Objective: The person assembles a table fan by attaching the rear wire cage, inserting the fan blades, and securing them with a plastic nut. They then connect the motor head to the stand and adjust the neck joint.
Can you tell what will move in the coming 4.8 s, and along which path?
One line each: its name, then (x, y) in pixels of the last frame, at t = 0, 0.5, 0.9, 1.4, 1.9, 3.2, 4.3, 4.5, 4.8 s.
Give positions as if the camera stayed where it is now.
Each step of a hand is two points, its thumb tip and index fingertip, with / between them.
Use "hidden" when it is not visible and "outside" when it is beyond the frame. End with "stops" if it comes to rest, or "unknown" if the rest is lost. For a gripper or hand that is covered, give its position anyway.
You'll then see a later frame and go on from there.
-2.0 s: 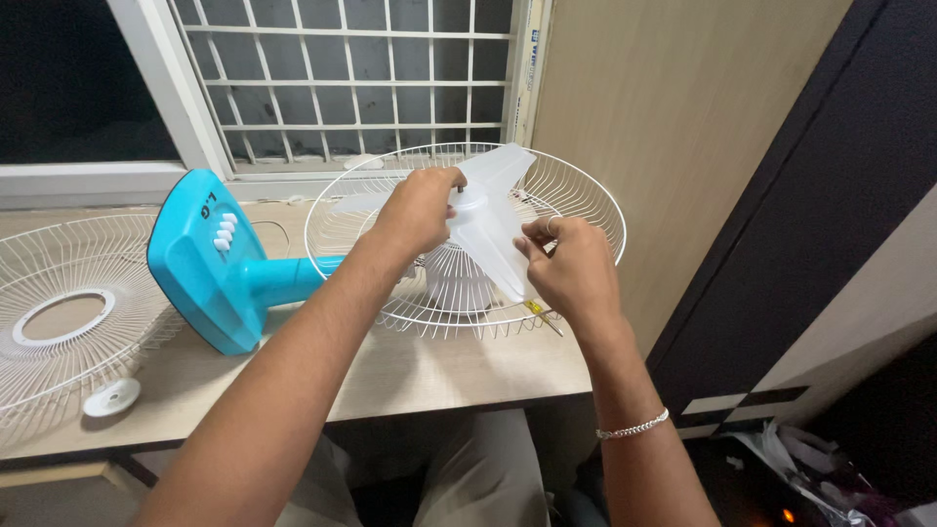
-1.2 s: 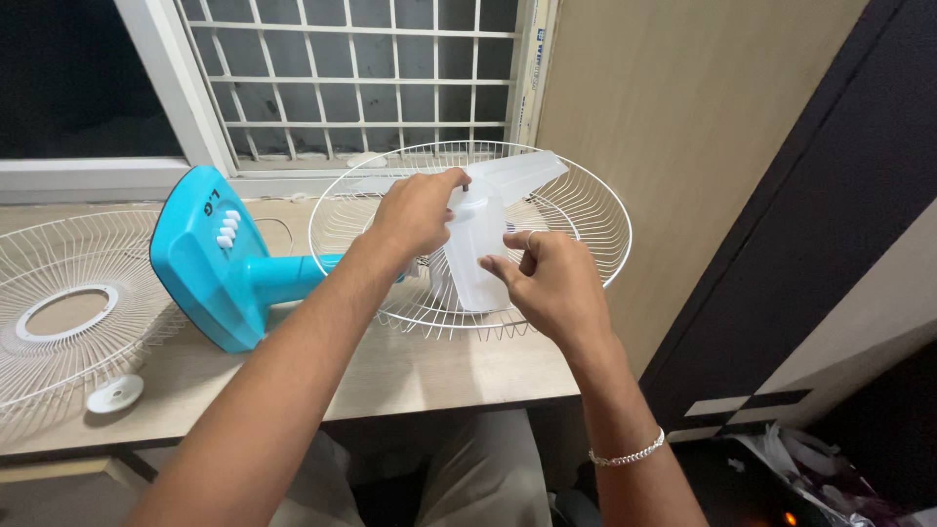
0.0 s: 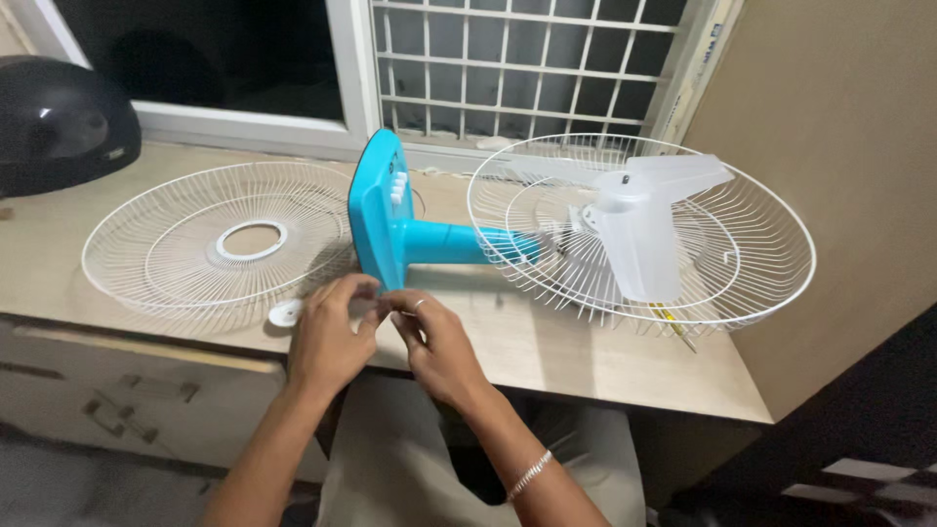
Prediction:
round white plastic nut: (286, 312) (315, 311) (339, 311) (378, 318) (381, 333) (651, 234) (633, 176) stops
left hand: (379, 309)/(374, 286) (343, 333)/(327, 315) (352, 338)/(350, 319) (383, 348)/(381, 327) (394, 353)/(373, 323) (516, 299)/(511, 290) (633, 215)/(625, 164) (636, 215)/(624, 166) (636, 219)/(621, 172)
right hand: (398, 320)/(386, 303) (392, 343)/(382, 326) (393, 341)/(386, 327) (396, 343)/(390, 326) (399, 343)/(394, 330) (627, 263)/(638, 209) (630, 192)/(627, 163) (633, 187)/(626, 165) (630, 193)/(624, 173)

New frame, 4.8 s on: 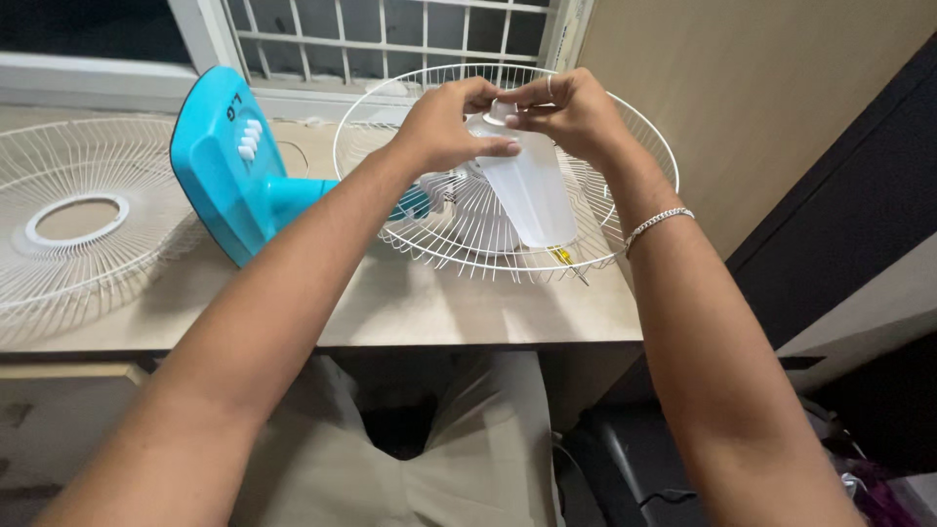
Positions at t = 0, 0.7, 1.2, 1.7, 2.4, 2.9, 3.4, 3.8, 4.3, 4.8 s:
left hand: (516, 156)/(500, 102) (515, 154)/(492, 99) (511, 156)/(492, 96) (512, 159)/(483, 109) (516, 159)/(495, 106) (516, 158)/(484, 67) (518, 159)/(497, 93) (515, 160)/(499, 97) stops
right hand: (510, 126)/(502, 103) (513, 113)/(502, 97) (512, 116)/(497, 89) (506, 114)/(500, 94) (502, 112)/(500, 96) (489, 113)/(504, 106) (483, 111)/(521, 110) (491, 114)/(498, 92) (491, 115)/(496, 97) (511, 136)/(481, 99)

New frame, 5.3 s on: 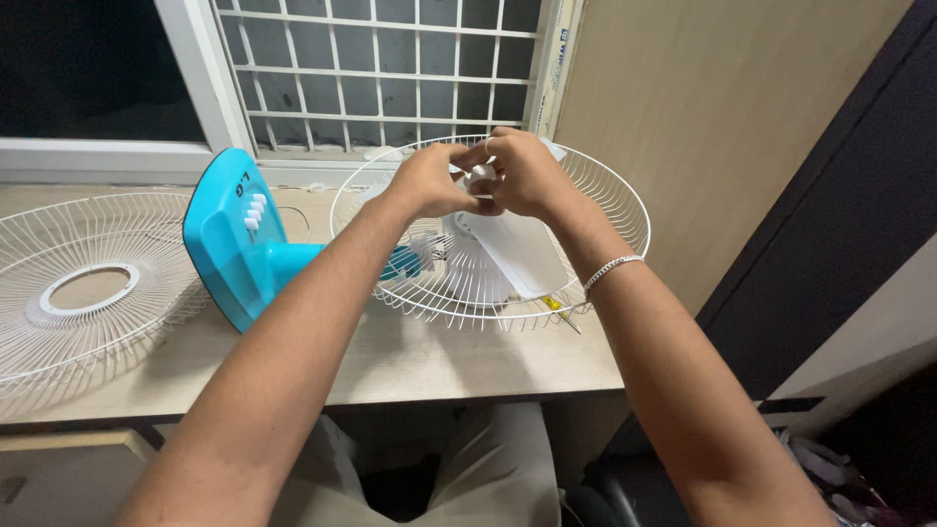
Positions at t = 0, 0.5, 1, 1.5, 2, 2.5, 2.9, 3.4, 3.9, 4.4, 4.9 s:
round white plastic nut: (480, 177) (480, 175) (480, 175) (480, 173) (480, 175) (477, 178) (484, 151) (479, 178) stops
right hand: (480, 190)/(464, 165) (484, 186)/(481, 159) (479, 190)/(475, 162) (475, 189)/(474, 165) (471, 191)/(469, 166) (476, 173)/(510, 165) (479, 151)/(494, 148) (474, 183)/(480, 167) (479, 188)/(491, 156) (503, 181)/(484, 163) (496, 176)/(486, 161)

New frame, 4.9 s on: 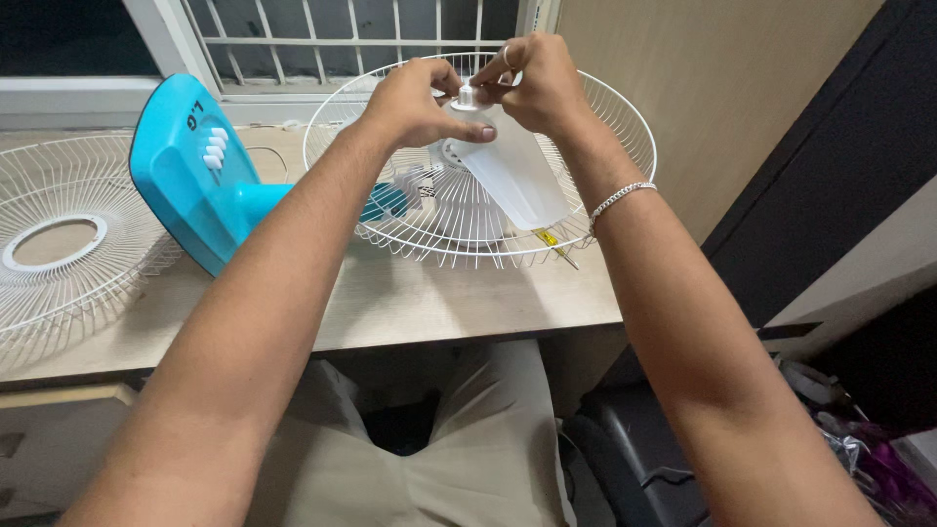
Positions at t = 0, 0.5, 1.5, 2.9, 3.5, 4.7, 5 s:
left hand: (489, 144)/(453, 93) (489, 144)/(463, 84) (495, 143)/(462, 85) (492, 141)/(463, 84) (495, 144)/(464, 71) (492, 142)/(467, 79) (494, 145)/(464, 81)
right hand: (486, 91)/(474, 73) (458, 100)/(475, 80) (491, 108)/(459, 84) (491, 63)/(496, 44) (465, 109)/(480, 77) (469, 81)/(485, 70) (465, 84)/(478, 68)

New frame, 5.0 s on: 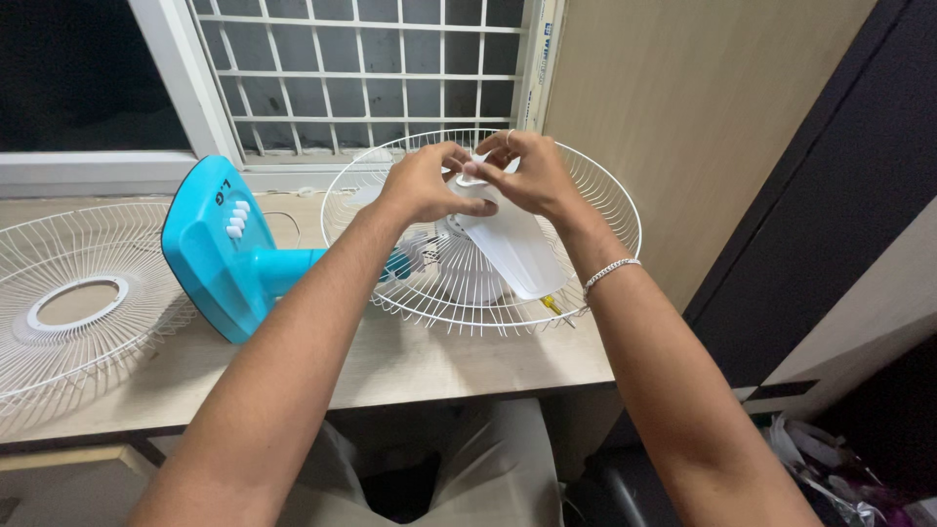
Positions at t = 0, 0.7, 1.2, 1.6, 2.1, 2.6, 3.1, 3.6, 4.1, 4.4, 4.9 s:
round white plastic nut: (470, 173) (477, 162) (479, 172) (487, 135) (487, 142) (481, 164) (471, 175) stops
left hand: (492, 219)/(466, 165) (493, 219)/(465, 169) (493, 213)/(475, 169) (497, 206)/(476, 149) (488, 191)/(465, 147) (490, 204)/(453, 130) (486, 204)/(454, 130) (487, 204)/(453, 134) (486, 204)/(456, 135) (485, 207)/(467, 156) (485, 209)/(467, 165)
right hand: (467, 169)/(478, 156) (475, 164)/(486, 151) (478, 176)/(470, 160) (490, 132)/(488, 119) (492, 139)/(489, 132) (483, 163)/(486, 154) (482, 170)/(475, 160) (475, 174)/(473, 162) (478, 181)/(465, 162) (474, 177)/(467, 165) (473, 175)/(478, 165)

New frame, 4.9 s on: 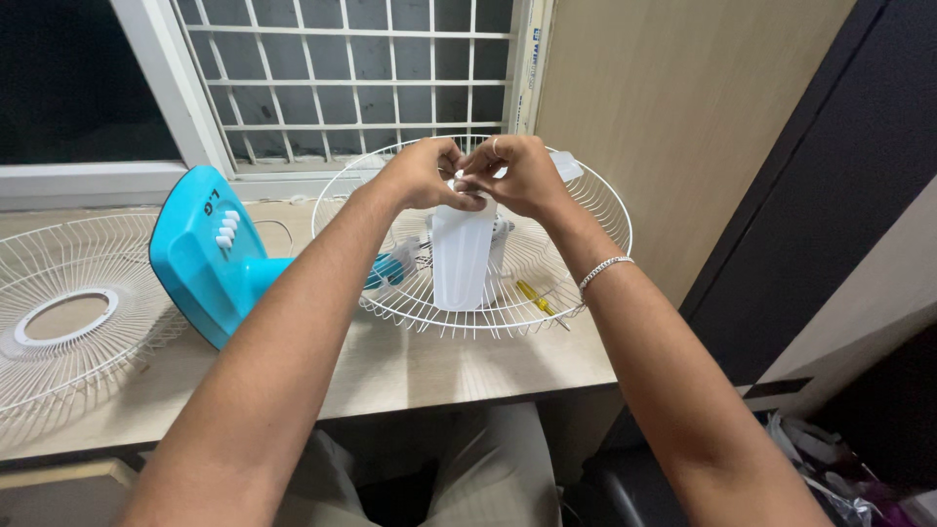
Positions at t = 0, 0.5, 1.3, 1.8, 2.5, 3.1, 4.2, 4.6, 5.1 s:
right hand: (466, 181)/(471, 172) (472, 185)/(472, 171) (465, 183)/(478, 172) (480, 172)/(473, 165) (463, 182)/(482, 155) (468, 183)/(470, 167) stops

